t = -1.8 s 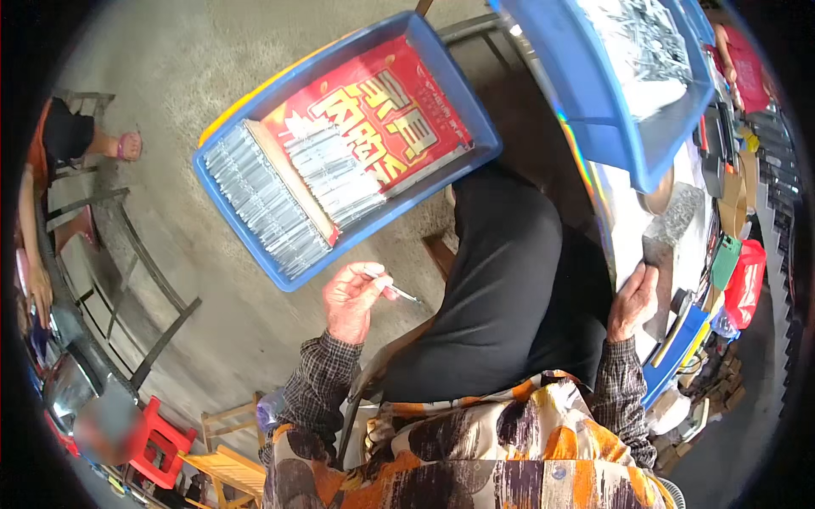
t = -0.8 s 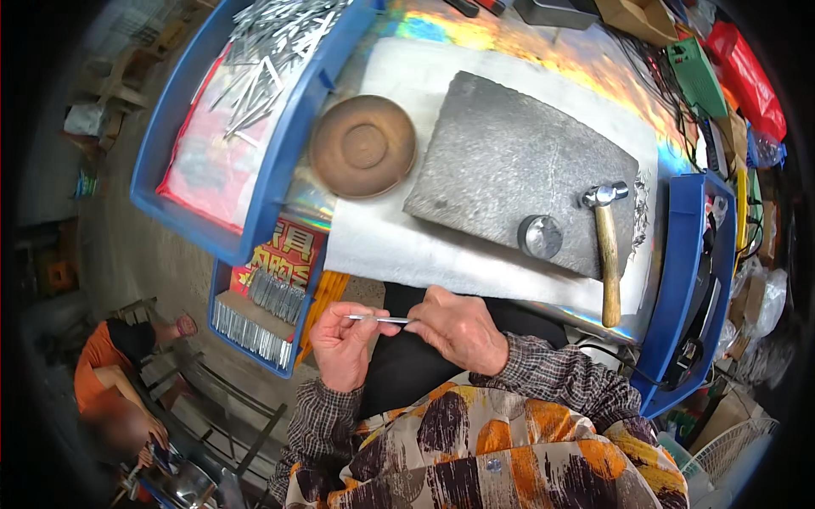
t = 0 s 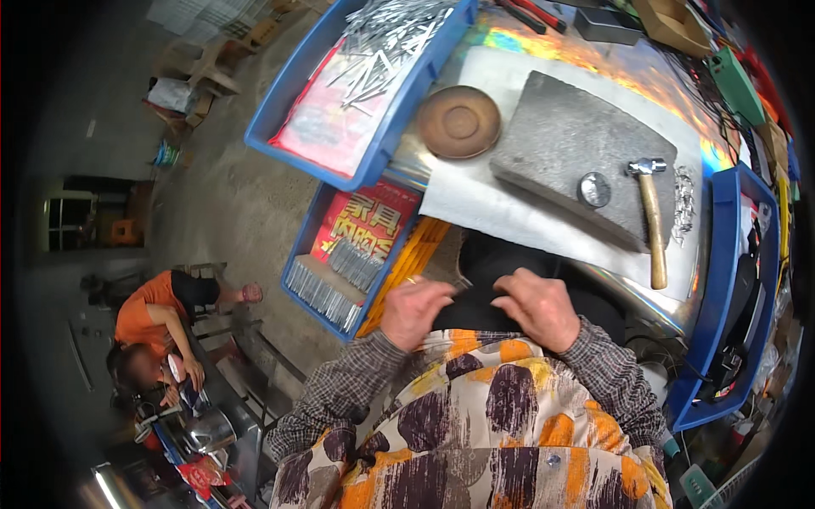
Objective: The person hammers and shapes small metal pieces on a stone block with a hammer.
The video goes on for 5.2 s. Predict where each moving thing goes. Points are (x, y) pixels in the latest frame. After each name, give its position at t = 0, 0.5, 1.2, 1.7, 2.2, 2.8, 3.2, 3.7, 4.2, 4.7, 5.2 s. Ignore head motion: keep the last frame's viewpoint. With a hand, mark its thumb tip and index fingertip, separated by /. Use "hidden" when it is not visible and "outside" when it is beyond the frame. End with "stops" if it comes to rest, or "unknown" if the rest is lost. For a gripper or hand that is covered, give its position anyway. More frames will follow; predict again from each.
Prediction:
thin silver metal strip: (456, 288) (375, 258) hidden hidden hidden hidden hidden hidden hidden hidden hidden
left hand: (443, 299)/(446, 293) (373, 267)/(372, 260) (350, 216)/(349, 218) (364, 221)/(362, 221) (356, 257)/(355, 255) (375, 285)/(370, 281) (377, 269)/(381, 261) (367, 264)/(372, 254) (345, 263)/(339, 251) (359, 258)/(354, 242) (409, 250)/(410, 231)
right hand: (498, 303)/(502, 290) (508, 287)/(510, 279) (512, 285)/(522, 285) (514, 289)/(526, 286) (509, 284)/(524, 283) (507, 278)/(522, 277) (511, 276)/(527, 276) (511, 276)/(526, 275) (514, 277)/(529, 277) (510, 274)/(523, 275) (506, 272)/(520, 271)

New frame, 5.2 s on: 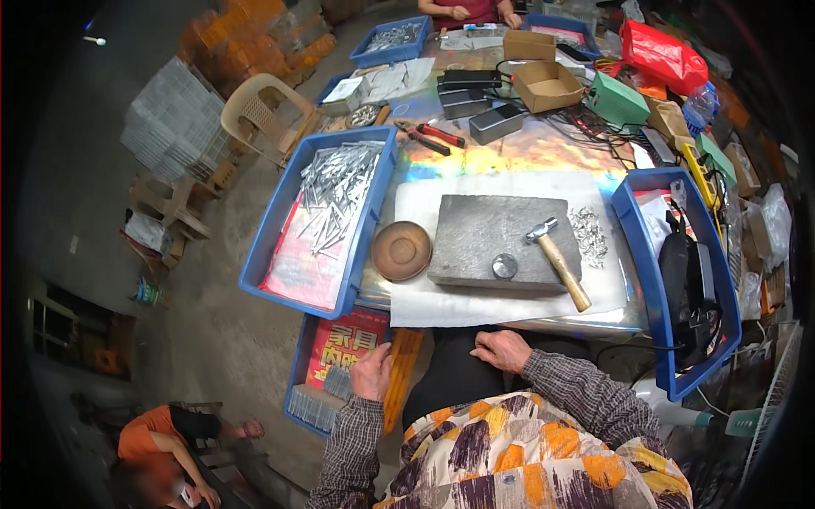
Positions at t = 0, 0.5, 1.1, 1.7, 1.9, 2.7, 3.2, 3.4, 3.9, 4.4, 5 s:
left hand: (389, 358)/(386, 344) (317, 264)/(318, 261) (316, 254)/(317, 249) (308, 242)/(309, 242) (307, 236)/(304, 237) (307, 235)/(304, 234) (305, 235)/(303, 234) (305, 235)/(302, 233) (305, 234)/(302, 234) (304, 235)/(302, 234) (313, 229)/(312, 228)
right hand: (472, 353)/(484, 348) (483, 354)/(492, 348) (491, 355)/(497, 350) (512, 384)/(513, 374) (537, 383)/(535, 373) (585, 293)/(589, 276) (586, 292)/(591, 278) (582, 294)/(587, 280) (592, 295)/(597, 282) (588, 282)/(589, 283) (603, 284)/(602, 283)

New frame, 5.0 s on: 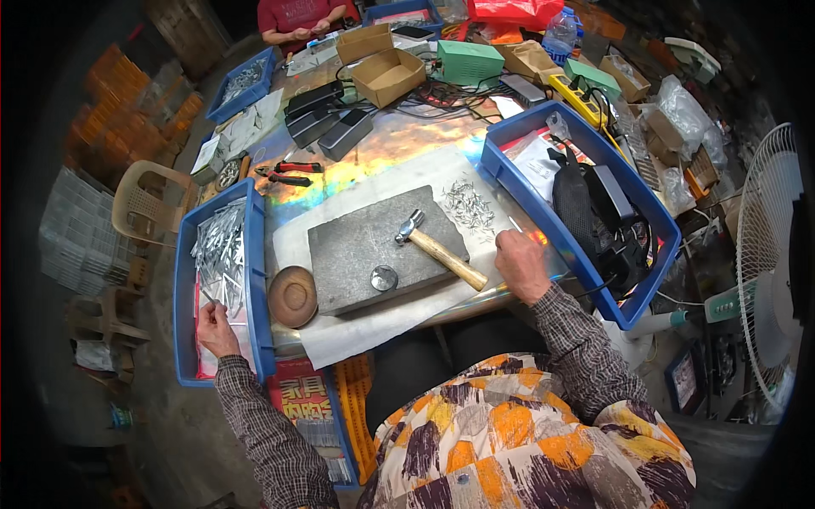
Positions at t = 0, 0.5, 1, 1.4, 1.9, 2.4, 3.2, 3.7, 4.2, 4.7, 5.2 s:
thin silver metal strip: (209, 298) (283, 297) (350, 314) (360, 328) (368, 329) (369, 327) (366, 330) (366, 331) (365, 326) (352, 279) (358, 274)
left hand: (217, 304)/(216, 303) (290, 299)/(291, 294) (359, 315)/(360, 309) (369, 326)/(369, 318) (370, 328)/(372, 321) (371, 327)/(373, 320) (381, 326)/(374, 322) (377, 328)/(376, 324) (377, 324)/(377, 314) (359, 278)/(362, 272) (366, 275)/(367, 268)
right hand: (505, 247)/(503, 247) (507, 252)/(502, 247) (440, 314)/(440, 308) (413, 334)/(409, 330) (414, 333)/(415, 331) (414, 330)/(416, 328) (413, 327)/(416, 328) (411, 333)/(414, 329) (407, 326)/(412, 323) (420, 315)/(425, 311) (423, 318)/(427, 315)

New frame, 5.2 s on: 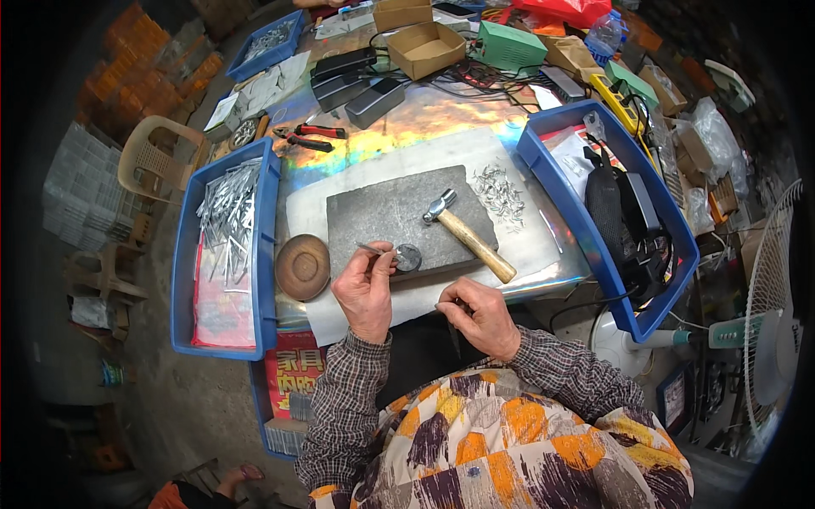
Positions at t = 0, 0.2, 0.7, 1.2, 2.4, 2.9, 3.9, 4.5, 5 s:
ball-peen hammer with wooden handle: (469, 235) (469, 235) (469, 235) (469, 235) (469, 251) (447, 268) (471, 232) stops
thin silver metal strip: (378, 251) (381, 250) (399, 249) (399, 259) (409, 267) (418, 274) (354, 267) (420, 324) (409, 334)
left hand: (387, 252)/(389, 244) (390, 252)/(391, 246) (400, 256)/(396, 249) (402, 260)/(401, 250) (401, 258)/(397, 254) (403, 258)/(399, 254) (372, 255)/(374, 251) (417, 306)/(415, 293) (417, 329)/(418, 312)
right hand: (442, 304)/(447, 302) (443, 304)/(448, 302) (416, 263)/(411, 242) (412, 279)/(410, 271) (494, 273)/(498, 251) (482, 292)/(476, 276) (492, 260)/(494, 237) (432, 323)/(420, 290) (418, 325)/(418, 318)

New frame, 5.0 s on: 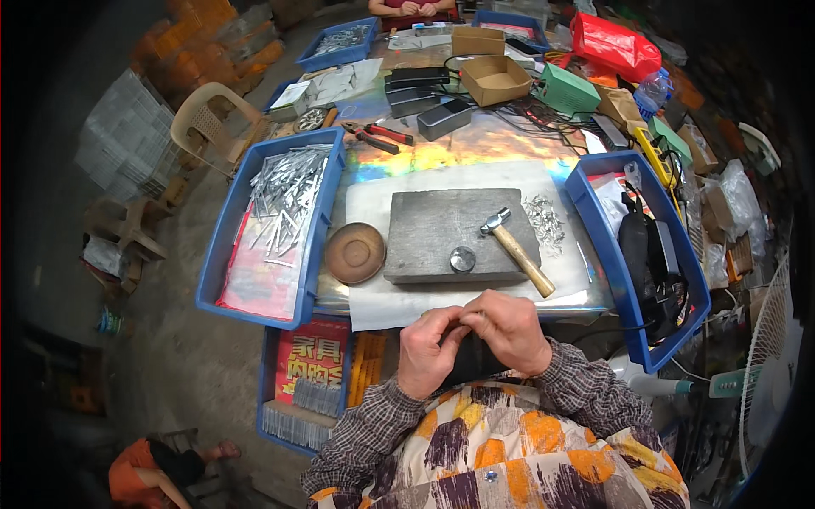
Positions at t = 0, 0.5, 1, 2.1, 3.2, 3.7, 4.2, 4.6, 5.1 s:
thin silver metal strip: (458, 323) (373, 275) (366, 238) stops
thin silver metal strip: (279, 263) (279, 263) (279, 263) (285, 262) (392, 250) (404, 251) (431, 271) (451, 289) (446, 289)
left hand: (457, 327)/(462, 310) (374, 279)/(374, 274) (353, 251)/(354, 252) (278, 263)/(279, 263) (395, 256)/(395, 251) (407, 261)/(406, 255) (435, 278)/(437, 271) (449, 294)/(452, 285) (449, 294)/(449, 285)
right hand: (465, 318)/(466, 313) (476, 311)/(472, 304) (488, 321)/(487, 318) (511, 301)/(510, 298) (549, 260)/(549, 259) (551, 256)/(551, 255) (517, 288)/(514, 280) (488, 313)/(485, 300) (485, 313)/(485, 304)

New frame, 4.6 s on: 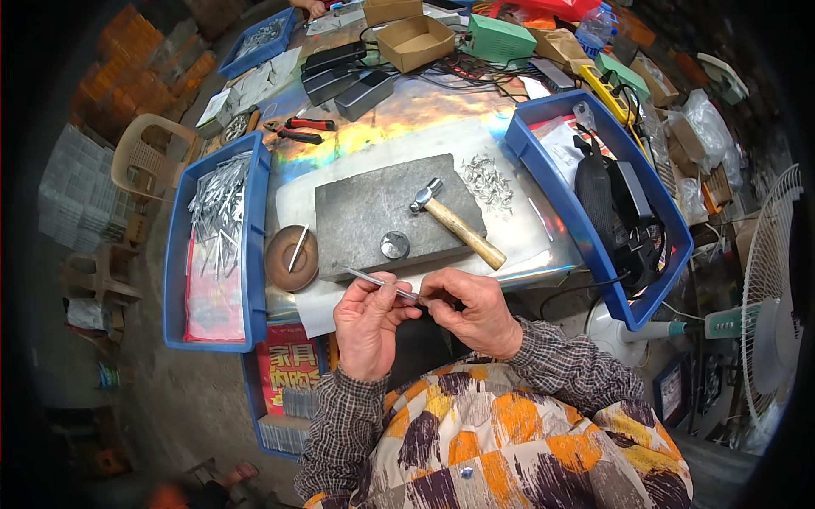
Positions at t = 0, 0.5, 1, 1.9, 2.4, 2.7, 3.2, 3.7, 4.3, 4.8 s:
thin silver metal strip: (382, 284) (377, 285) (379, 287) (375, 272) (366, 235) (370, 238) (386, 238) (392, 247) (400, 257) (402, 254)
left hand: (386, 287)/(388, 276) (385, 287)/(385, 276) (386, 288)/(387, 279) (379, 272)/(380, 264) (376, 239)/(376, 234) (378, 241)/(379, 237) (387, 244)/(383, 236) stops
right hand: (432, 301)/(425, 288) (428, 301)/(425, 292) (429, 303)/(429, 294) (422, 285)/(425, 279) (453, 268)/(456, 262) (451, 269)/(454, 263) (427, 254)/(426, 235) (394, 262)/(381, 245) (465, 250)/(458, 215) (481, 270)/(485, 248)

